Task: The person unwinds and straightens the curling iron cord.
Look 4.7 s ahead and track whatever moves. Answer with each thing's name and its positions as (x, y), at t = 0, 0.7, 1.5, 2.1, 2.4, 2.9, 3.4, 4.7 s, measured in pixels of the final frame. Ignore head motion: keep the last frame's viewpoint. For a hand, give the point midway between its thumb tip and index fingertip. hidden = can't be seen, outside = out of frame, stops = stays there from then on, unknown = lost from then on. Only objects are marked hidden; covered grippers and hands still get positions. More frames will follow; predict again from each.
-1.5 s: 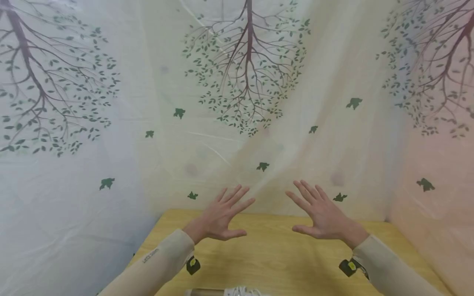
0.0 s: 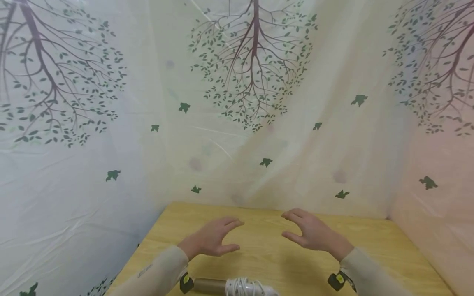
white and gold curling iron with cord: (234, 287) (234, 287) (232, 286) (236, 280) (241, 268) (247, 247) (251, 234) (254, 211)
left hand: (243, 234) (226, 270) (215, 286) (218, 277) (224, 269) (232, 249) (235, 237) (238, 216)
right hand: (283, 225) (284, 233) (290, 237) (291, 237) (291, 235) (290, 230) (290, 227) (296, 218)

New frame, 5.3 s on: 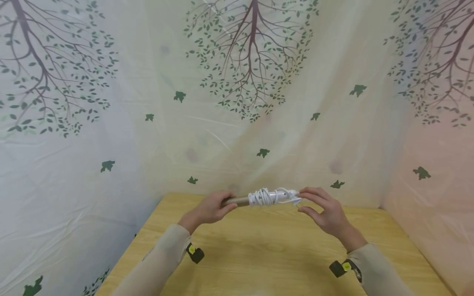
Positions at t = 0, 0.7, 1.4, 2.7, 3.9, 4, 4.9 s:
right hand: (300, 203) (301, 199) (304, 195) (281, 213) (257, 213) (257, 213) (283, 201)

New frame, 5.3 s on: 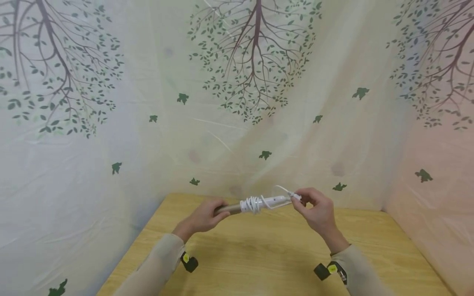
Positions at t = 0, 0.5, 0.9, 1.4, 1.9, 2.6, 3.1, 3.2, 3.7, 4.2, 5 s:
white and gold curling iron with cord: (247, 206) (246, 211) (246, 211) (247, 208) (243, 206) (242, 206) (241, 207) (241, 207) (241, 208) (242, 213) (245, 219)
left hand: (231, 213) (229, 217) (229, 217) (230, 214) (227, 212) (227, 213) (226, 214) (226, 214) (226, 215) (227, 219) (229, 224)
right hand: (295, 198) (303, 197) (304, 206) (302, 224) (300, 237) (300, 249) (301, 242) (301, 241) (303, 219) (310, 195) (319, 191)

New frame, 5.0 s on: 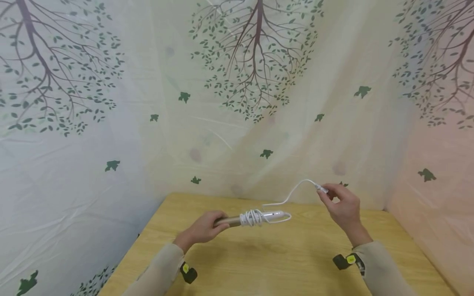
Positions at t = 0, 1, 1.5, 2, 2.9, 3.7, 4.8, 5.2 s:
right hand: (321, 190) (326, 209) (318, 227) (315, 237) (306, 247) (307, 236) (324, 190) (331, 195)

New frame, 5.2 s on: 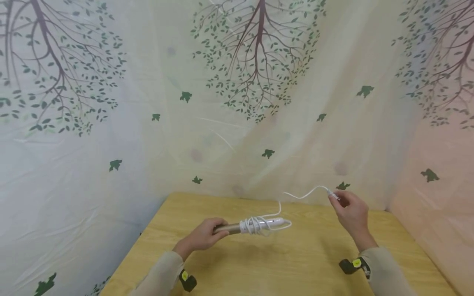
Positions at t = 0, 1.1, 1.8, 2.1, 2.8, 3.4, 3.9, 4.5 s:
white and gold curling iron with cord: (247, 226) (239, 216) (239, 216) (239, 215) (241, 213) (245, 213) (248, 213) (249, 216)
left hand: (230, 231) (224, 223) (224, 222) (224, 221) (227, 218) (230, 219) (233, 219) (234, 222)
right hand: (332, 195) (334, 235) (335, 236) (322, 229) (293, 223) (264, 230) (253, 234) (249, 236)

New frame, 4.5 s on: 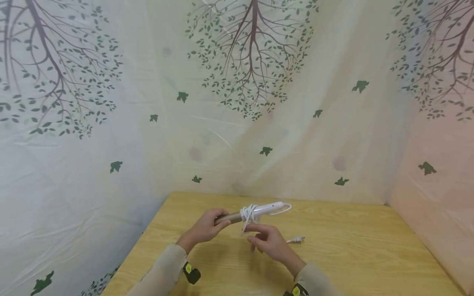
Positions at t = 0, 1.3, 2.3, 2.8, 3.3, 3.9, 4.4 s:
white and gold curling iron with cord: (247, 214) (244, 217) (246, 223) (245, 222) (243, 221) (240, 217) (236, 217)
left hand: (232, 220) (229, 224) (230, 228) (229, 228) (227, 226) (224, 224) (222, 224)
right hand: (247, 234) (268, 228) (302, 205) (303, 216) (301, 233) (302, 248) (301, 255)

